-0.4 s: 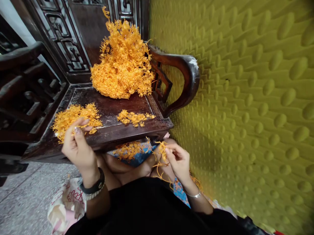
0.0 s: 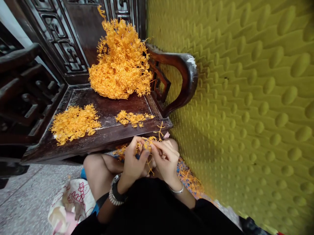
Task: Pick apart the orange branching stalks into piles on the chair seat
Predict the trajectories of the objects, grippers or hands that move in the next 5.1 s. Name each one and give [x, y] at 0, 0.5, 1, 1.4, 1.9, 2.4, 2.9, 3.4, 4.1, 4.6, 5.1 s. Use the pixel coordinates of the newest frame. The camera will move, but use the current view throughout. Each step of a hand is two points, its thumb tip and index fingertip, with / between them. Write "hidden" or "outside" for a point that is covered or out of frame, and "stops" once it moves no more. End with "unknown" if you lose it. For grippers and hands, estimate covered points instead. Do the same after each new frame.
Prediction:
nearly bare orange branching stalk: [152, 145] [147, 158] [154, 172] [155, 162] [174, 167] [158, 149] [155, 149] [153, 147] [147, 146] [151, 150] [160, 158]
left hand: [145, 144]/[146, 147] [119, 147]/[120, 153] [124, 138]/[125, 134] [149, 145]/[145, 153] [125, 143]/[127, 153] [152, 145]/[153, 147] [151, 149]/[151, 160] [148, 141]/[153, 146] [146, 141]/[146, 154] [135, 114]/[139, 111] [143, 111]/[141, 112]
right hand: [152, 146]/[148, 144] [159, 149]/[155, 147] [161, 138]/[156, 146] [155, 143]/[154, 151] [199, 127]/[197, 137] [162, 134]/[161, 141] [163, 131]/[164, 144] [161, 131]/[160, 142] [153, 132]/[156, 145] [160, 127]/[157, 137] [176, 126]/[176, 135]

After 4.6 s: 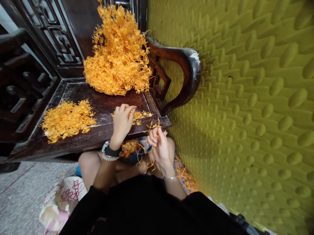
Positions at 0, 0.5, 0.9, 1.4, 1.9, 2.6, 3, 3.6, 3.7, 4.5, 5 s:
nearly bare orange branching stalk: [148, 150] [157, 158] [161, 166] [132, 163] [156, 143] hidden hidden hidden hidden hidden hidden
left hand: [133, 111]/[137, 109] [141, 108]/[139, 110] [139, 110]/[139, 104] [116, 122]/[118, 116] [132, 147]/[133, 147] [137, 154]/[140, 153] [129, 148]/[132, 146] [135, 134]/[137, 128] [139, 134]/[140, 127] [128, 133]/[127, 127] [128, 146]/[128, 145]
right hand: [158, 126]/[155, 136] [175, 126]/[175, 134] [189, 132]/[188, 143] [131, 160]/[132, 161] [165, 155]/[169, 153] [175, 153]/[173, 152] [153, 129]/[153, 126] [143, 125]/[142, 127] [141, 129]/[141, 132] [145, 124]/[143, 125] [143, 140]/[142, 144]

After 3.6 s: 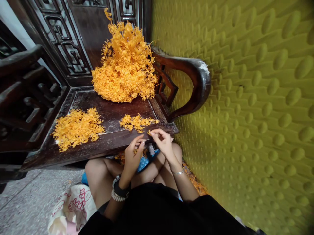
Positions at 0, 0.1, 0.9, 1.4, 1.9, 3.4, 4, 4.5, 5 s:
orange branching stalk with florets: hidden hidden hidden hidden [135, 157] [156, 158] [155, 157] [192, 155] [169, 172]
left hand: [143, 142]/[144, 136] [147, 143]/[148, 135] [136, 141]/[134, 135] [133, 153]/[133, 152] [131, 153]/[131, 153] [135, 154]/[134, 150] [148, 152]/[147, 149] [136, 151]/[135, 148] [141, 155]/[139, 148]
right hand: [151, 133]/[150, 135] [149, 138]/[149, 140] [152, 132]/[151, 133] [150, 148]/[149, 152] [135, 152]/[136, 150] [180, 152]/[180, 160] [157, 149]/[162, 156] [212, 152]/[214, 166] [184, 155]/[197, 165]

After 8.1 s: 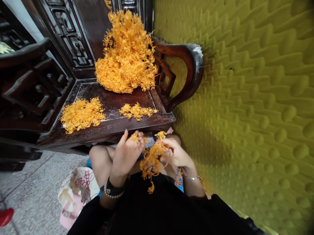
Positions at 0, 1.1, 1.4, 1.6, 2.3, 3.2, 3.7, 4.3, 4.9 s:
orange branching stalk with florets: [153, 159] [160, 177] [155, 180] [157, 180] [159, 153] [143, 146] [136, 138] [147, 153] [152, 140]
left hand: [129, 131]/[136, 131] [155, 156]/[143, 166] [147, 147]/[142, 165] [136, 131]/[135, 148] [156, 114]/[160, 117] [141, 133]/[141, 143] [130, 125]/[133, 128] [109, 109]/[112, 112] [141, 111]/[143, 108]
right hand: [159, 157]/[159, 153] [147, 169]/[152, 174] [148, 170]/[152, 175] [154, 162]/[156, 172] [175, 121]/[164, 132] [163, 129]/[148, 120] [145, 135]/[140, 137] [155, 137]/[150, 143] [168, 125]/[163, 130]

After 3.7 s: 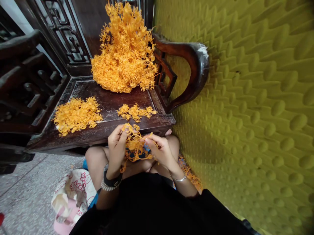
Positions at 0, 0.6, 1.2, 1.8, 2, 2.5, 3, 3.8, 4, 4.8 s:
orange branching stalk with florets: [134, 142] [146, 158] [152, 144] [152, 141] [191, 125] [164, 136] [161, 133] [178, 132] [164, 135] [162, 130]
left hand: [128, 129]/[132, 131] [106, 112]/[109, 114] [140, 112]/[142, 109] [130, 142]/[130, 156] [119, 144]/[123, 154] [147, 111]/[149, 105] [159, 128]/[153, 125] [126, 126]/[124, 134] [144, 112]/[140, 118] [161, 130]/[160, 130]
right hand: [145, 139]/[138, 141] [155, 142]/[150, 147] [169, 129]/[163, 133] [181, 119]/[181, 131] [214, 116]/[209, 128] [178, 122]/[176, 132] [169, 123]/[169, 132] [204, 119]/[202, 132] [189, 117]/[188, 130] [180, 116]/[179, 127]

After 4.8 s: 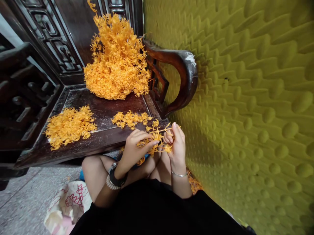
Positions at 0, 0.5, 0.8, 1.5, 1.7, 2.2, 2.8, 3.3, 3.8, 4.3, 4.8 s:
orange branching stalk with florets: [156, 138] [175, 139] [179, 140] [169, 137] [167, 137] [160, 150] [153, 152] [145, 165] [141, 186] [161, 154] [159, 159]
left hand: [154, 138]/[154, 139] [144, 156]/[143, 163] [143, 161]/[145, 169] [117, 126]/[117, 125] [119, 125]/[118, 123] [148, 138]/[145, 122] [141, 135]/[148, 137] [141, 140]/[141, 149] [127, 187]/[131, 196] [142, 133]/[143, 122] [147, 147]/[147, 150]
right hand: [172, 123]/[173, 134] [230, 128]/[216, 140] [241, 129]/[224, 142] [215, 120]/[206, 133] [210, 119]/[200, 132] [195, 118]/[189, 133] [168, 134]/[167, 140] [143, 149]/[148, 160] [148, 194]/[167, 200] [173, 155]/[180, 169] [159, 154]/[175, 167]

